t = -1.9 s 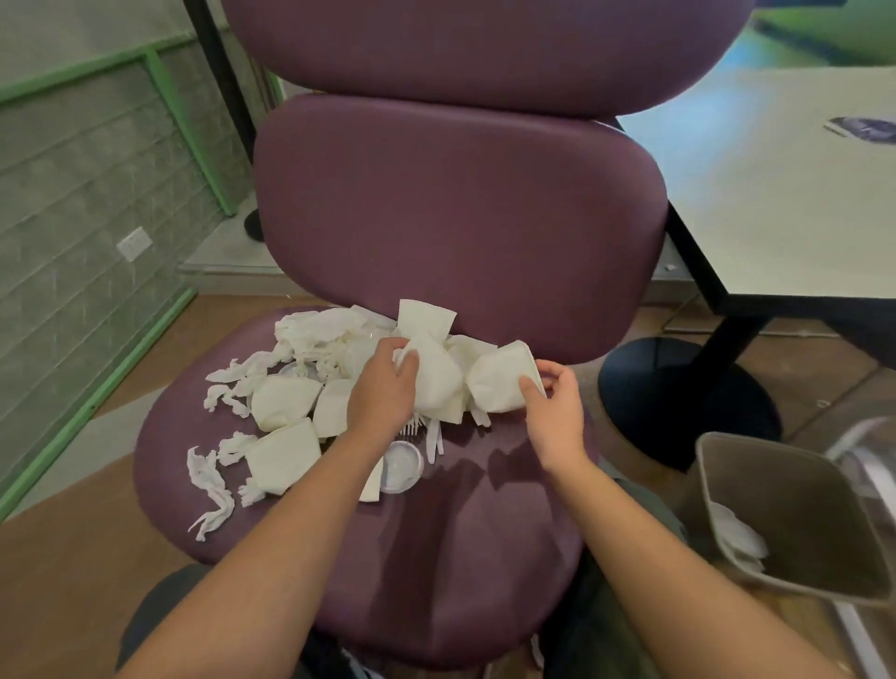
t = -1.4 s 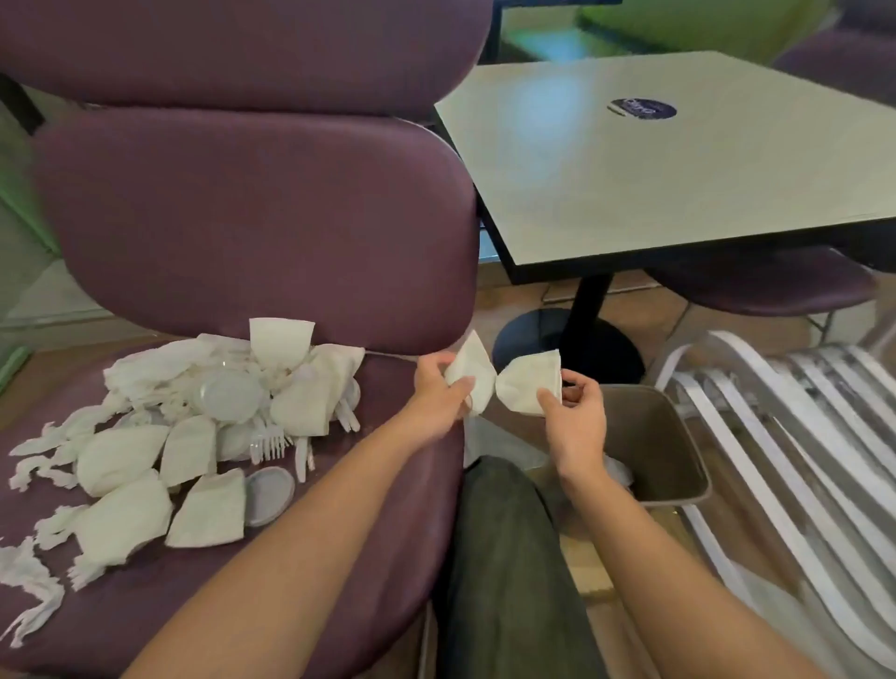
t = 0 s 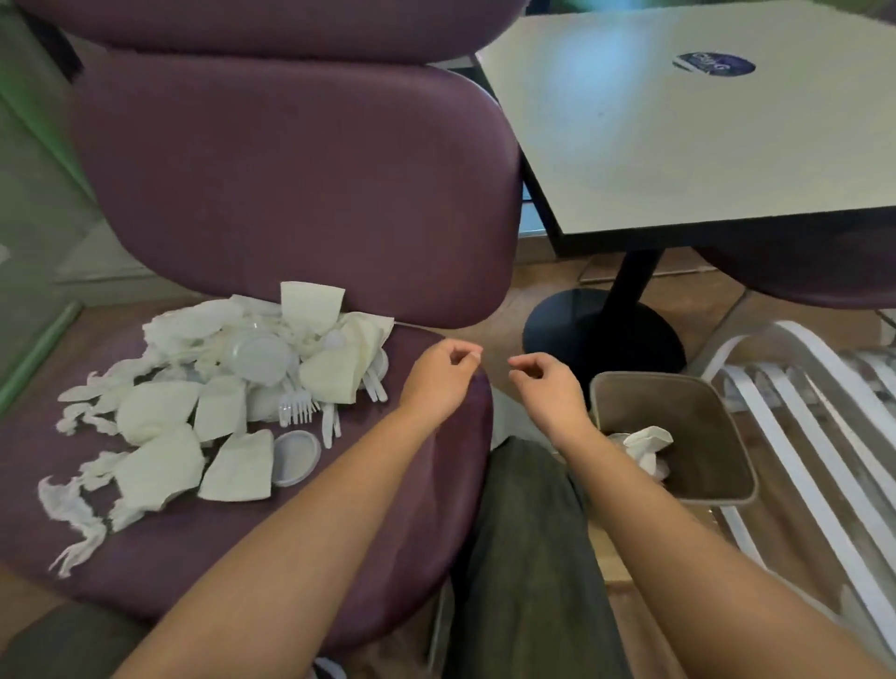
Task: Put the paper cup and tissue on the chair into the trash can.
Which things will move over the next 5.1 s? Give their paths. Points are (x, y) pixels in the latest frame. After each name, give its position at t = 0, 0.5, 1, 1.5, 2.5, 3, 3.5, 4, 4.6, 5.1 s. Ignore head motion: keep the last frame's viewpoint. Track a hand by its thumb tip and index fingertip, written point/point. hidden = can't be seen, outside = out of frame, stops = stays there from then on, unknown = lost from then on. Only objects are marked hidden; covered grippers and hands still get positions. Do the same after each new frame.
crushed white paper cup: (329, 375) (329, 375) (327, 375) (351, 375) (609, 384) (642, 443) (642, 443) (642, 443) hidden hidden
white plastic fork: hidden hidden hidden (299, 392) (583, 378) hidden hidden hidden hidden hidden
left hand: (476, 351)/(481, 350) (304, 388)/(313, 377) (311, 396)/(285, 387) (273, 372)/(280, 354) (577, 356)/(564, 334) (655, 429)/(628, 406) (550, 357)/(551, 351) (344, 367)/(349, 361) (250, 357)/(257, 350) (249, 346)/(258, 344)
right hand: (515, 369)/(508, 361) (370, 386)/(367, 383) (339, 386)/(353, 389) (372, 362)/(373, 361) (651, 383)/(659, 370) (682, 445)/(689, 436) (583, 383)/(578, 371) (402, 380)/(393, 374) (304, 344)/(304, 321) (286, 351)/(284, 351)

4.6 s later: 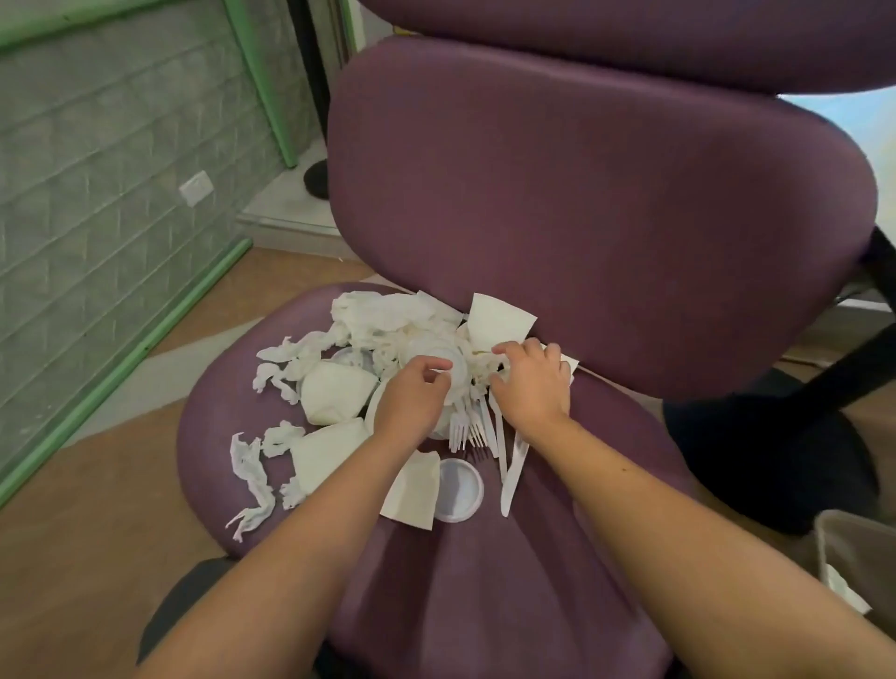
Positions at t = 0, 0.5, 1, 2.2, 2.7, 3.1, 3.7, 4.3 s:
left hand: (443, 371)/(449, 364) (447, 361)/(451, 358) (463, 368)/(463, 393) (388, 396)/(408, 422) (432, 368)/(448, 423) (433, 419)/(462, 407) (326, 420)/(347, 413) (213, 468)/(237, 442)
right hand: (495, 370)/(497, 344) (475, 373)/(471, 371) (492, 366)/(490, 359) (503, 386)/(500, 366) (452, 409)/(449, 401) (458, 433)/(452, 415) (345, 460)/(349, 453) (308, 489)/(300, 477)

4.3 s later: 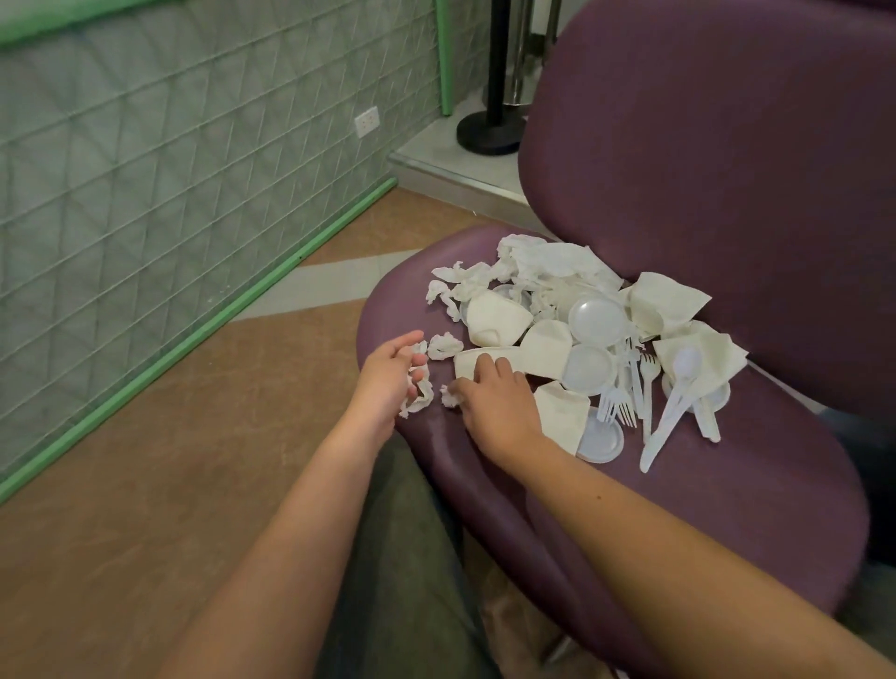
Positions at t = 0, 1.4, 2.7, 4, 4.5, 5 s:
crumpled white tissue wad: (417, 388) (419, 371) (395, 369) (685, 417) outside outside
left hand: (402, 351)/(421, 335) (414, 348)/(436, 357) (410, 340)/(415, 348) (691, 385)/(733, 406) outside outside
right hand: (467, 393)/(458, 383) (417, 371)/(432, 371) (414, 369)/(395, 363) (699, 447)/(700, 416) outside outside

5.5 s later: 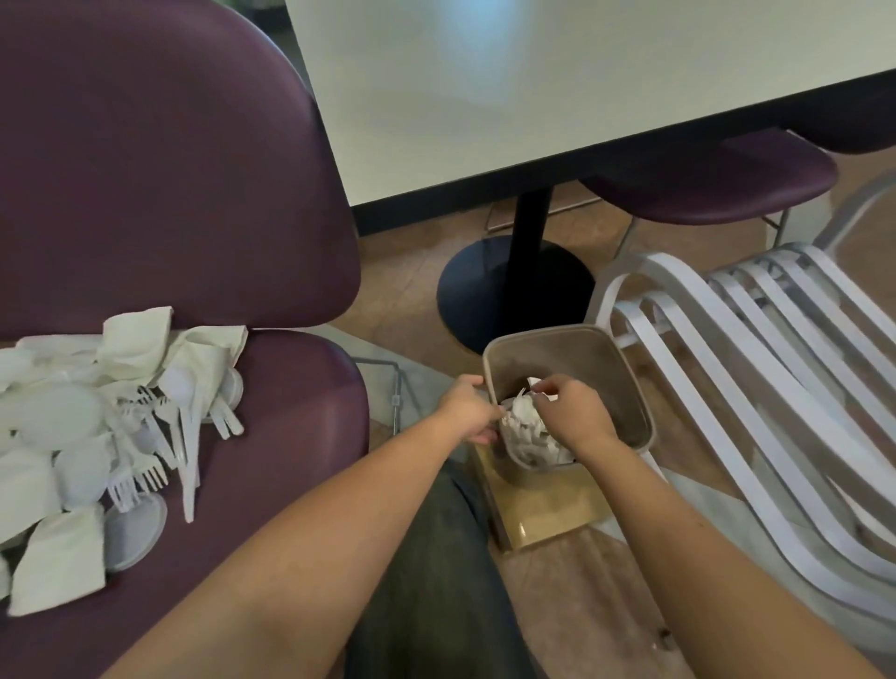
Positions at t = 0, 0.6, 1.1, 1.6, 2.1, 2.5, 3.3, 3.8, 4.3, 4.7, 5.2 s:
white plastic knife: (190, 473) (190, 473) (190, 473) (192, 441) (230, 455) (387, 363) (547, 387) stops
white plastic fork: hidden hidden (212, 425) (215, 418) (258, 375) (423, 361) hidden hidden hidden hidden hidden
white plastic spoon: (181, 396) (181, 396) (181, 396) (181, 396) (181, 396) (181, 396) (181, 396) (181, 396) (181, 396) (152, 417) (155, 402)
white plastic fork: hidden hidden hidden hidden hidden (218, 438) (218, 438) (218, 438) (218, 438) (212, 432) (246, 399)
left hand: (508, 413)/(484, 384) (283, 391)/(290, 378) (195, 457)/(173, 437) (179, 454)/(176, 433) (186, 421)/(171, 402) (369, 388)/(375, 344) (516, 383)/(513, 373) (306, 383)/(314, 389) (181, 449)/(155, 433) (175, 455)/(146, 435) (168, 452)/(166, 421)
right hand: (539, 393)/(535, 386) (336, 390)/(321, 388) (216, 426)/(233, 414) (223, 437)/(233, 412) (290, 424)/(284, 408) (418, 418)/(432, 383) (532, 423)/(531, 408) (346, 410)/(335, 403) (222, 447)/(223, 437) (221, 450)/(224, 416) (271, 445)/(267, 424)

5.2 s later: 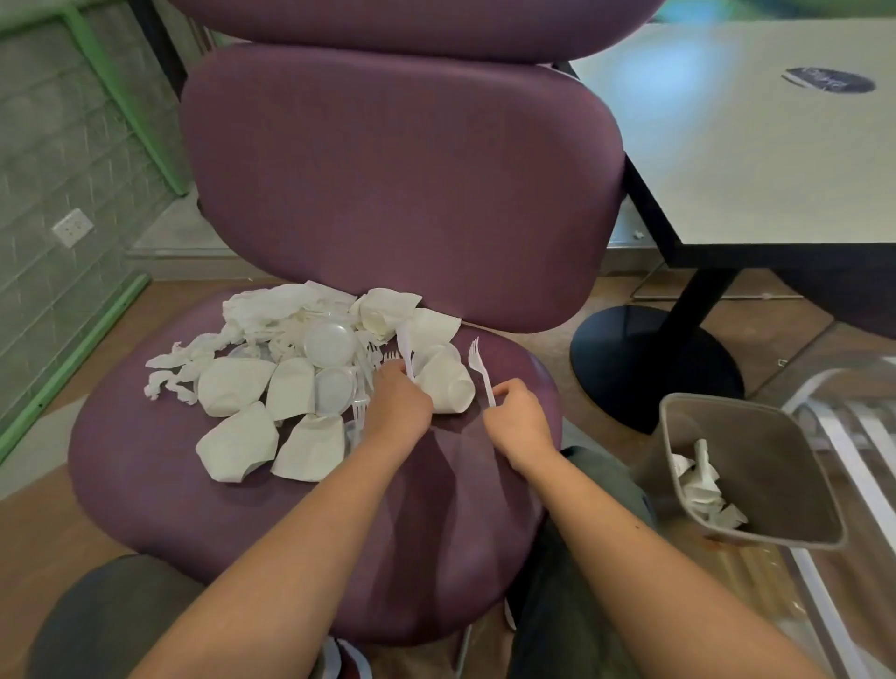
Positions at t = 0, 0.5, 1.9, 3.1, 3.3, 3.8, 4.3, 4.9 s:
white plastic spoon: (406, 353) (597, 370) (720, 491) (720, 491) (720, 491) (720, 491) hidden hidden
white plastic fork: (482, 371) (642, 378) hidden hidden hidden hidden hidden hidden
crushed white paper cup: (445, 381) (445, 381) (445, 381) (495, 376) (525, 369) (631, 385) (694, 468) (694, 468)
white plastic fork: hidden (408, 384) (408, 384) (409, 370) (407, 359) (554, 342) (718, 410) (787, 454)
left hand: (415, 393)/(411, 370) (607, 400)/(600, 377) (544, 351)/(548, 359) (405, 395)/(389, 391) (403, 395)/(388, 384) (544, 378)/(534, 377) (707, 451)/(690, 427) (715, 455)/(715, 446)
right hand: (492, 414)/(488, 396) (632, 431)/(639, 411) (568, 400)/(565, 387) (515, 381)/(518, 377) (543, 372)/(542, 375) (651, 396)/(643, 399) (744, 453)/(746, 459) (750, 465)/(750, 477)

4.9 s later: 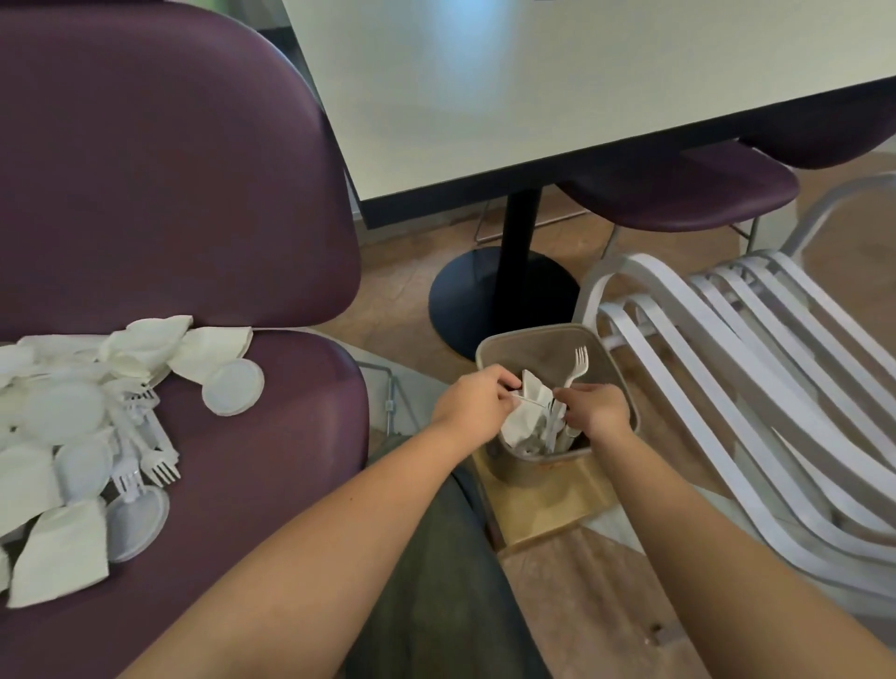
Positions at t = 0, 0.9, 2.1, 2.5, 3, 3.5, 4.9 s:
small round plastic lid: (232, 386) (239, 380) (234, 396) (316, 382) (510, 388) (533, 432) hidden
small round plastic lid: hidden hidden (260, 368) (377, 347) (564, 375) hidden hidden
left hand: (517, 393)/(517, 383) (265, 391)/(216, 368) (255, 411)/(218, 370) (310, 378)/(285, 361) (505, 389)/(504, 358) (511, 375)/(505, 356) (94, 540)/(10, 518)
right hand: (554, 389)/(561, 398) (319, 369)/(319, 383) (281, 375)/(272, 363) (391, 360)/(403, 322) (583, 370)/(589, 354) (547, 388)/(548, 373) (143, 514)/(186, 486)

